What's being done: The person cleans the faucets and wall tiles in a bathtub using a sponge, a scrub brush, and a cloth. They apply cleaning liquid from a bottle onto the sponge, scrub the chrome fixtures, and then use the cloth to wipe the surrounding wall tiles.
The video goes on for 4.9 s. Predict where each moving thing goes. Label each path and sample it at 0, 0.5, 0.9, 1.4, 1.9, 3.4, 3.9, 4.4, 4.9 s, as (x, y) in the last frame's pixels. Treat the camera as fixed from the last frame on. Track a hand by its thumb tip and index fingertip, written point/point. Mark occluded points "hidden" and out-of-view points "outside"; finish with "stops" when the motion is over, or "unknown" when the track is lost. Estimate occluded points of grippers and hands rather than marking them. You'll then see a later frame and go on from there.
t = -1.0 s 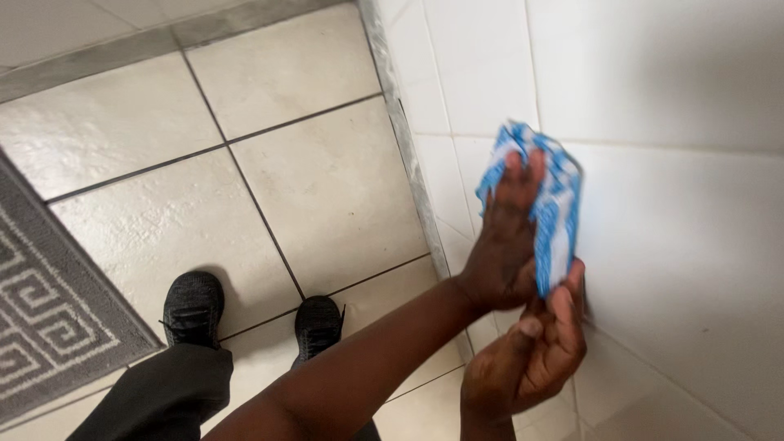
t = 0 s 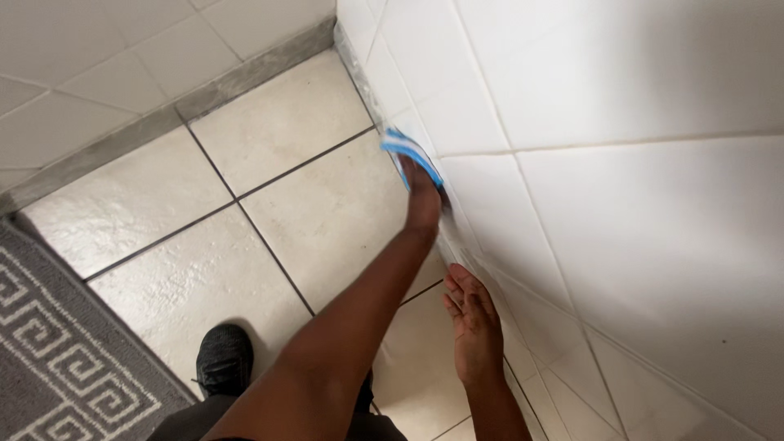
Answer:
blue and white cloth: (414, 158) (418, 123) (397, 120) (395, 92) (500, 164) hidden hidden hidden hidden
left hand: (417, 156)/(396, 138) (441, 141)/(415, 95) (414, 130)/(392, 83) (414, 86)/(384, 45) (545, 209)/(522, 106) unknown
right hand: (478, 284)/(460, 266) (484, 239)/(459, 205) (468, 197)/(436, 167) (455, 180)/(427, 155) (527, 293)/(490, 250) unknown

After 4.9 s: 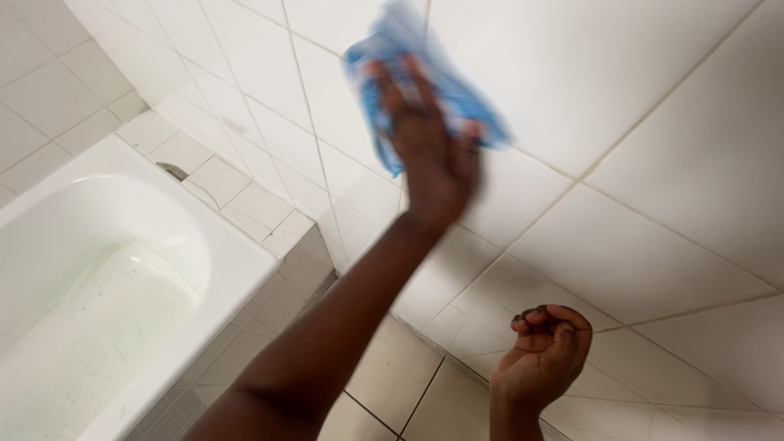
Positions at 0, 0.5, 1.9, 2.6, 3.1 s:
blue and white cloth: (414, 92) outside (441, 228) (476, 274) (423, 261)
left hand: (476, 125)/(415, 75) (439, 26)/outside (470, 253)/(446, 231) (492, 300)/(475, 275) (436, 266)/(429, 250)
right hand: (570, 325)/(559, 311) (577, 325)/(564, 311) (625, 411)/(619, 402) (501, 360)/(495, 351) (466, 342)/(462, 334)

